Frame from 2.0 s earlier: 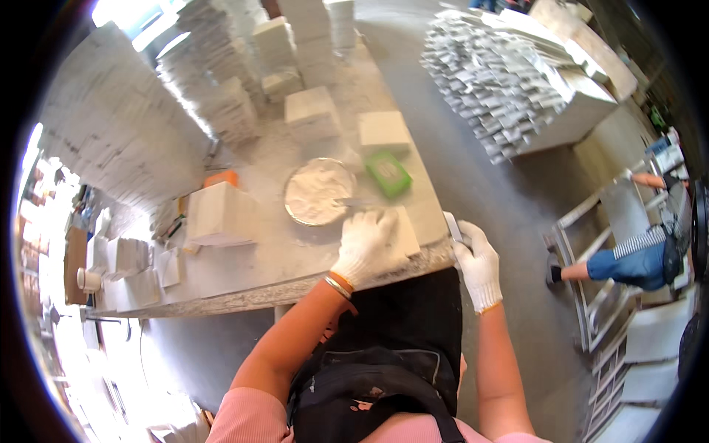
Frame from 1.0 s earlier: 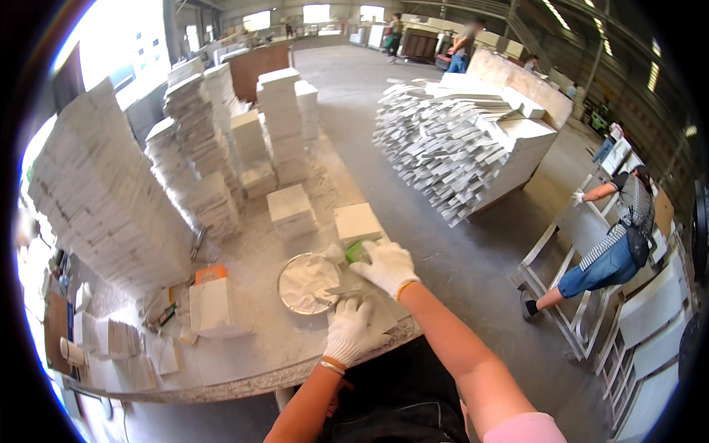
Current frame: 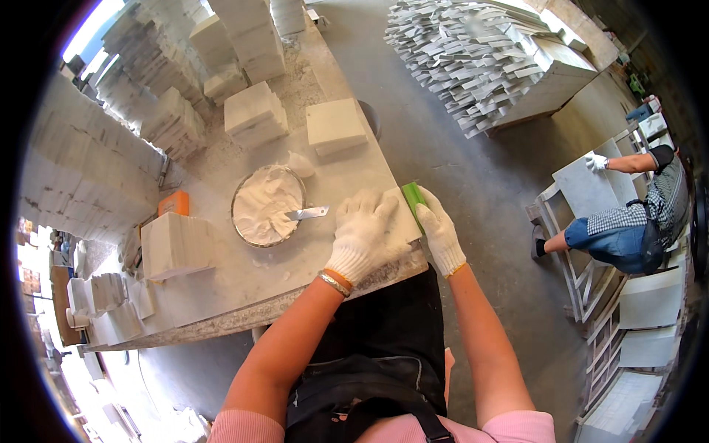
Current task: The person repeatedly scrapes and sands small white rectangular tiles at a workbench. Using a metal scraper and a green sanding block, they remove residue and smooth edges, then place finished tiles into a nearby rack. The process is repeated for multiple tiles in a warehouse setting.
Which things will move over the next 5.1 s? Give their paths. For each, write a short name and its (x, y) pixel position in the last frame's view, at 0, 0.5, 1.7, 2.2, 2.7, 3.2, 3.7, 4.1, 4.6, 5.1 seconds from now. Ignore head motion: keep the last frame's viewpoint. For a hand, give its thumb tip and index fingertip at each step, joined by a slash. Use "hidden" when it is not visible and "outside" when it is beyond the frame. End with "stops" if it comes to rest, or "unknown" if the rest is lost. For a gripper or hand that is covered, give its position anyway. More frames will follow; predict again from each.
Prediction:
green sanding block: (415, 206) (423, 211) (420, 203) (439, 209) (428, 224) (430, 220) (420, 205) (418, 207) (415, 197) (420, 208)
right hand: (421, 211)/(420, 191) (424, 220)/(425, 195) (421, 216)/(425, 188) (444, 205)/(435, 187) (428, 232)/(430, 203) (432, 228)/(431, 203) (422, 219)/(426, 193) (418, 221)/(425, 193) (418, 209)/(423, 184) (424, 211)/(420, 192)

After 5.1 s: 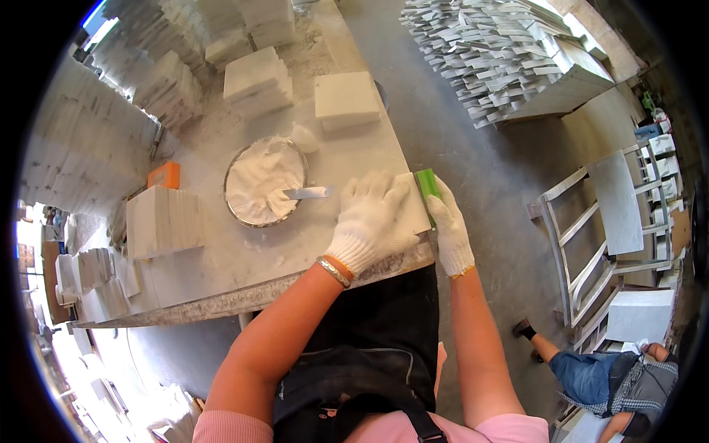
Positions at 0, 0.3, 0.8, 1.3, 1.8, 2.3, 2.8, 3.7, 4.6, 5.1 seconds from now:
white square marble tile: (408, 206) (402, 206) (403, 207) (402, 206) (397, 208) (397, 202) (319, 284) (317, 300) (287, 284) (243, 251)
green sanding block: (428, 195) (426, 197) (421, 188) (419, 183) (422, 203) (459, 245) (326, 196) stops
left hand: (409, 230)/(402, 186) (411, 229)/(402, 183) (411, 224)/(403, 183) (410, 222)/(403, 182) (409, 225)/(398, 182) (409, 228)/(395, 177) (348, 312)/(302, 261) (336, 327)/(296, 289) (322, 312)/(252, 257) (278, 267)/(214, 223)
right hand: (433, 199)/(428, 178) (427, 209)/(433, 181) (419, 207)/(432, 174) (418, 197)/(430, 168) (420, 215)/(434, 183) (455, 252)/(467, 221) (367, 208)/(387, 178) (340, 300)/(333, 280) (310, 329)/(310, 280) (260, 274)/(238, 248)

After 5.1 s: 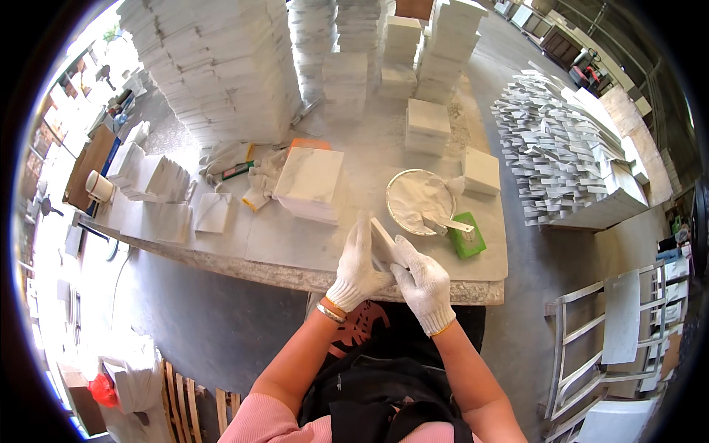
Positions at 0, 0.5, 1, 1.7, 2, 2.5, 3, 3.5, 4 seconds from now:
white square marble tile: (384, 244) (386, 250) (388, 253) stops
flat metal scraper blade: (452, 224) (445, 222) (454, 222) (403, 235) (375, 242) (387, 252) stops
left hand: (397, 270)/(359, 211) (408, 278)/(358, 216) (406, 280)/(356, 216) (386, 259)/(385, 239) stops
right hand: (395, 266)/(401, 237) (439, 221)/(449, 205) (463, 223)/(463, 211) (419, 239)/(409, 228) (397, 245)/(383, 232) (410, 253)/(393, 242) stops

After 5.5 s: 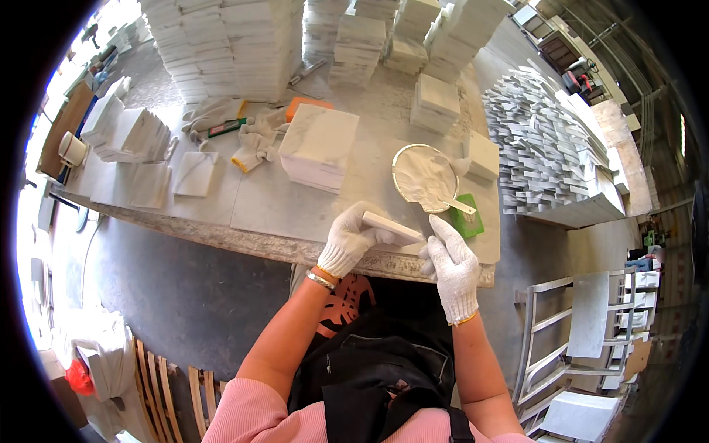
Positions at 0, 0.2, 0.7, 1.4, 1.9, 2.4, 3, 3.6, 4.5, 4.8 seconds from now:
flat metal scraper blade: (429, 225) (428, 225) (425, 224) (424, 222) (422, 213) (435, 218) (426, 218) (433, 221) (416, 216) (427, 220)
right hand: (433, 242)/(432, 221) (434, 242)/(434, 222) (431, 240)/(429, 222) (431, 239)/(430, 222) (421, 232)/(420, 214) (444, 237)/(442, 219) (429, 236)/(428, 217) (439, 242)/(439, 223) (424, 236)/(424, 216) (432, 241)/(432, 222)

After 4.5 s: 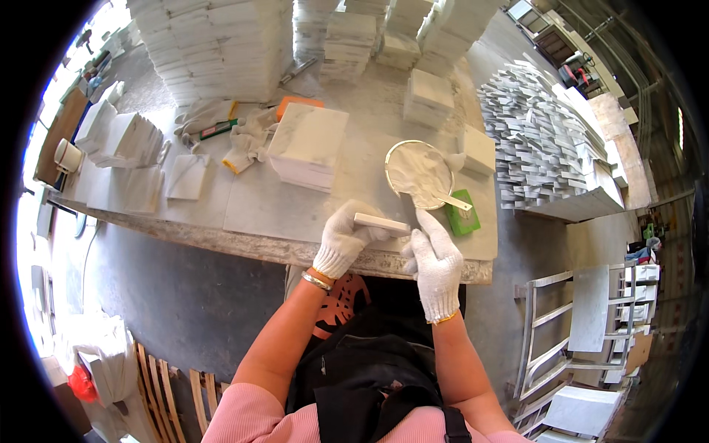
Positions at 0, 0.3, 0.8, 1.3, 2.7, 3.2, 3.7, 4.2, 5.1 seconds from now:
flat metal scraper blade: (410, 214) (421, 218) (381, 212) (427, 217) (422, 216) (428, 212) (417, 216) (411, 211) (407, 215)
right hand: (418, 234)/(418, 214) (427, 239)/(427, 219) (397, 233)/(395, 212) (435, 238)/(434, 218) (427, 237)/(426, 219) (430, 236)/(429, 216) (424, 238)/(424, 219) (416, 233)/(417, 213) (409, 237)/(409, 213)

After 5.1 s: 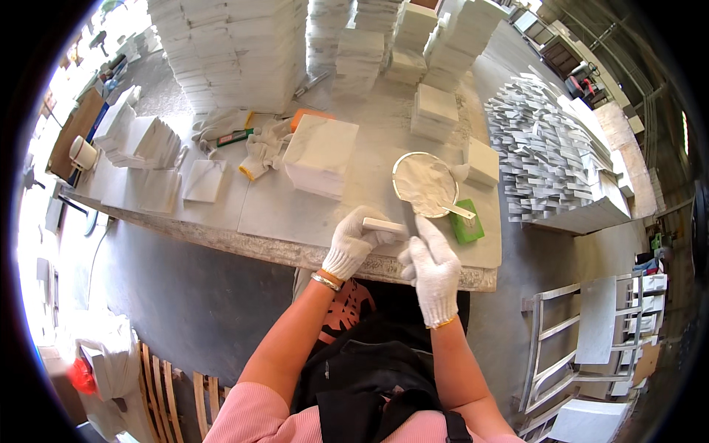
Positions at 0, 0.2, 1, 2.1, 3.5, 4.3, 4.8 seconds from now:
white square marble tile: (387, 228) (392, 231) (395, 227) (416, 299) (406, 309) (413, 282) (394, 239)
flat metal scraper blade: (411, 221) (429, 222) (449, 226) (458, 276) (444, 294) (455, 286) (456, 230)
left hand: (387, 235)/(382, 221) (391, 237)/(383, 224) (390, 230)/(385, 221) (418, 276)/(416, 278) (418, 288)/(411, 283) (409, 275)/(409, 264) (388, 231)/(389, 225)
right hand: (412, 242)/(414, 220) (432, 243)/(434, 223) (442, 252)/(451, 222) (465, 282)/(454, 280) (434, 309)/(427, 304) (443, 296)/(436, 291) (461, 243)/(460, 232)

